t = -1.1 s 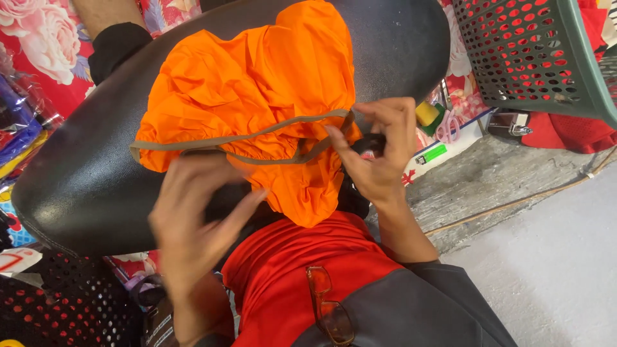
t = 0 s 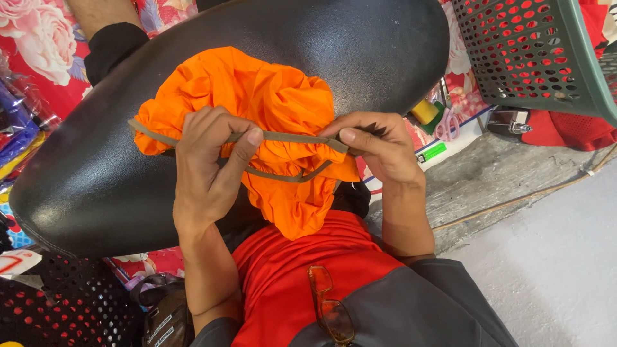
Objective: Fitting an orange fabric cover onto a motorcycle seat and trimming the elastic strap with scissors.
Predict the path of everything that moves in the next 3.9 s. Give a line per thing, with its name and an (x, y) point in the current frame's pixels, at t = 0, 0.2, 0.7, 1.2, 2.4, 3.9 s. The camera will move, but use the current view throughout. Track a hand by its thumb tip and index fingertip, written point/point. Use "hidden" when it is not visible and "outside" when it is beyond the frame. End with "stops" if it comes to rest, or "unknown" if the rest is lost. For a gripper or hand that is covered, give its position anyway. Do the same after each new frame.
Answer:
small dark scissors: (371, 132) (369, 127) (360, 129) (355, 132) (366, 131) (366, 139)
left hand: (260, 135)/(256, 142) (263, 134)/(259, 141) (266, 128)/(264, 145) (266, 129)/(259, 146) (262, 122)/(262, 128) (305, 157)/(293, 125)
right hand: (344, 136)/(330, 134) (343, 130)/(329, 130) (330, 148)/(322, 131) (332, 146)/(323, 142) (340, 144)/(331, 124) (318, 132)/(318, 125)

